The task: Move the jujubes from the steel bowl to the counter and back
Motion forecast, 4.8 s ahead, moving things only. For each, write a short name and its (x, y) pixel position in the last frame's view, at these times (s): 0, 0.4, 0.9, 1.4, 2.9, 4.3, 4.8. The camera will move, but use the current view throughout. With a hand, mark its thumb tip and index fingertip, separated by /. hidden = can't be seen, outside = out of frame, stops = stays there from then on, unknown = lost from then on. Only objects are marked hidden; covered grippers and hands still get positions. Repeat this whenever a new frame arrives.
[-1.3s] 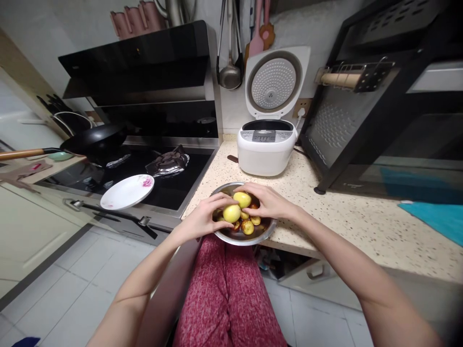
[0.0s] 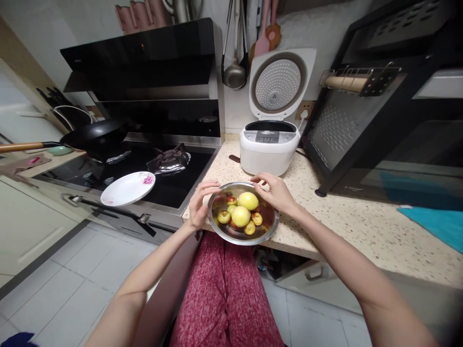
steel bowl: (243, 213) (243, 213) (245, 199) (244, 192) (236, 174) (266, 185) (263, 222)
large yellow-green jujube: (248, 200) (248, 200) (249, 189) hidden hidden (227, 179) (226, 179)
large pale yellow jujube: (241, 216) (241, 216) (239, 200) hidden hidden (211, 189) (201, 189)
left hand: (208, 208)/(220, 194) (236, 250)/(244, 232) (230, 218)/(238, 199) (239, 214)/(234, 181) (237, 198)/(219, 168) (239, 204)/(250, 197) (236, 200)/(243, 186)
right hand: (255, 184)/(251, 184) (253, 184)/(267, 196) (258, 179)/(271, 187) (262, 174)/(273, 183) (250, 155)/(259, 160) (285, 163)/(298, 171) (286, 196)/(314, 208)

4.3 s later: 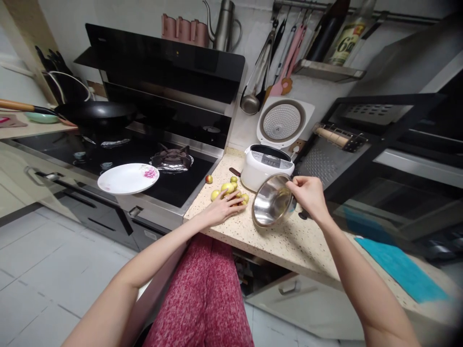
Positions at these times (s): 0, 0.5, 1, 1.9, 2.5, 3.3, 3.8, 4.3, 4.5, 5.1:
steel bowl: (273, 200) (267, 230) (252, 234) stops
small yellow jujube: (245, 198) (245, 198) (251, 199) (261, 201) (262, 201) (257, 225) (258, 227) (258, 226) (258, 225) (262, 224)
left hand: (238, 213)/(250, 209) (237, 209)/(245, 197) (233, 212)/(242, 195) (229, 202)/(239, 193) (227, 229)/(243, 219) (228, 227)/(240, 224) stops
right hand: (288, 185)/(298, 193) (287, 212)/(306, 225) (268, 219)/(273, 226) (263, 204)/(262, 204) (264, 214)/(258, 210) (252, 233)/(246, 226) (253, 235)/(244, 229) (252, 233)/(243, 227) (251, 234)/(241, 225) (260, 196)/(253, 194)

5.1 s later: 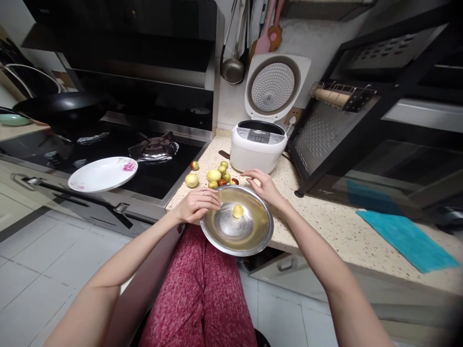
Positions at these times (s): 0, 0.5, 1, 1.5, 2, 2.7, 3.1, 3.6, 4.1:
steel bowl: (237, 221) (237, 220) (236, 220) (236, 221) (236, 222) (237, 222) (238, 220) (239, 237) (237, 250)
small yellow jujube: (237, 211) (237, 211) (237, 211) (237, 211) (237, 211) (237, 211) (237, 211) (236, 221) (232, 229)
yellow jujube with red patch: (234, 181) (238, 179) (240, 177) (239, 183) (230, 209) (228, 212) (228, 212) (226, 226) (223, 237)
left hand: (207, 212)/(223, 212) (208, 213)/(222, 212) (208, 211)/(221, 212) (209, 211)/(222, 212) (208, 211)/(222, 213) (208, 212)/(223, 212) (209, 245)/(225, 221) (213, 268)/(215, 255) (206, 271)/(211, 271)
right hand: (247, 178)/(240, 177) (235, 187)/(227, 181) (238, 183)/(235, 177) (239, 191)/(235, 178) (234, 213)/(227, 210) (236, 196)/(232, 199) (240, 182)/(238, 185) (229, 177)/(227, 179) (219, 195)/(218, 189)

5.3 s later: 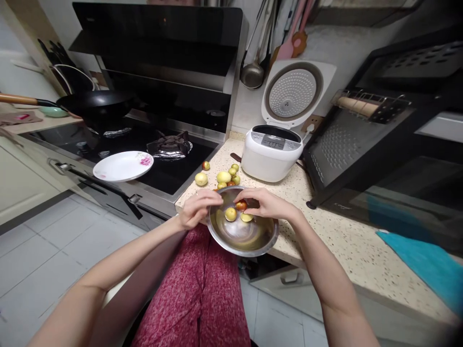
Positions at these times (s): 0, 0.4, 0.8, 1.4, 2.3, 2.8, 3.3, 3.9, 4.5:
yellow jujube with red patch: (230, 214) (242, 227) (242, 227) (242, 227) (242, 227) (242, 227) (242, 228) (239, 230) (239, 229)
red-brown jujube: (241, 205) (237, 210) (232, 209) (232, 213) (232, 213) (232, 213) (227, 214) stops
red and yellow mottled jujube: hidden hidden hidden hidden (240, 202) (238, 210) stops
green jujube with brown spots: (235, 179) (235, 179) (235, 179) (235, 179) (235, 179) (235, 179) (235, 179) (239, 177) (244, 174)
left hand: (208, 212)/(223, 203) (218, 193)/(222, 189) (217, 200)/(223, 192) (224, 207)/(231, 196) (211, 215)/(230, 210) (209, 212)/(228, 212) (214, 237)/(228, 220) (209, 225)/(217, 223) (209, 220)/(216, 222)
right hand: (243, 211)/(233, 205) (241, 216)/(229, 211) (235, 212)/(229, 209) (232, 202)/(228, 194) (244, 207)/(236, 203) (239, 211)/(232, 205) (249, 177)/(245, 176) (236, 188)/(230, 177) (243, 179)/(238, 172)

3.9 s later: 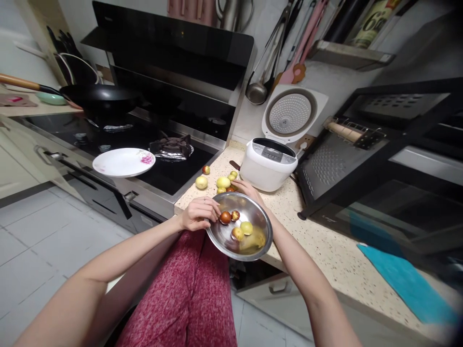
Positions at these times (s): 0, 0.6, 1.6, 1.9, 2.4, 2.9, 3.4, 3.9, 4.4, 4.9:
steel bowl: (239, 227) (239, 227) (238, 228) (238, 227) (238, 226) (228, 225) (227, 224) (228, 225) (228, 225) (237, 222)
small yellow jujube: (246, 228) (247, 228) (247, 231) (247, 231) (246, 228) (237, 227) (237, 227) (237, 227) (237, 229) (245, 224)
green jujube with brown spots: (239, 184) (243, 182) (228, 224) (227, 226) (227, 225) (214, 223) (214, 223) (216, 224) (214, 223) (223, 222)
dark red jujube: (231, 189) (231, 189) (231, 189) (231, 189) (231, 189) (234, 187) (237, 185) (229, 211) (226, 223) (234, 219)
left hand: (211, 227)/(216, 226) (211, 222)/(216, 225) (209, 215)/(216, 223) (209, 215)/(216, 224) (210, 215)/(212, 225) (199, 205)/(201, 223) (198, 205)/(201, 223) (196, 204)/(201, 223) (197, 203)/(201, 223) (210, 204)/(216, 220)
right hand: (234, 194)/(229, 183) (242, 186)/(238, 178) (229, 232)/(218, 224) (229, 232)/(218, 227) (247, 187)/(241, 185) (235, 194)/(227, 188) (236, 190)/(235, 185) (230, 220)/(227, 208) (229, 223)/(225, 222) (232, 207)/(231, 210)

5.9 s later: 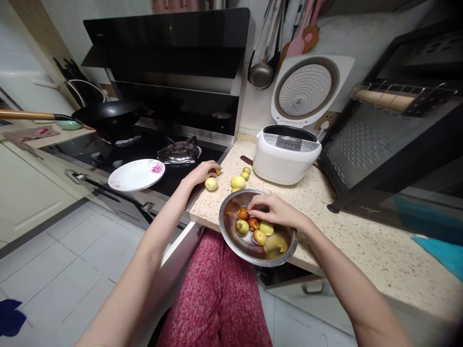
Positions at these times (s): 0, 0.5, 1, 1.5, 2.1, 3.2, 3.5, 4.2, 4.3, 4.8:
half red, half green jujube: (218, 172) (222, 163) (243, 196) (251, 201) (252, 201) (251, 212) stops
left hand: (218, 174)/(223, 172) (223, 167)/(226, 160) (242, 204)/(248, 194) (250, 212)/(254, 199) (247, 205)/(249, 201) (234, 201)/(238, 217) (232, 196)/(246, 203) (237, 198)/(246, 192) (236, 197)/(247, 192) (236, 193)/(243, 185)
right hand: (249, 212)/(247, 216) (249, 212)/(248, 214) (252, 202)/(250, 203) (249, 210)/(252, 197) (251, 210)/(250, 199) (257, 193)/(253, 193) (255, 198)/(248, 191) (256, 201)/(245, 197) (256, 201)/(245, 198) (253, 197)/(245, 191)

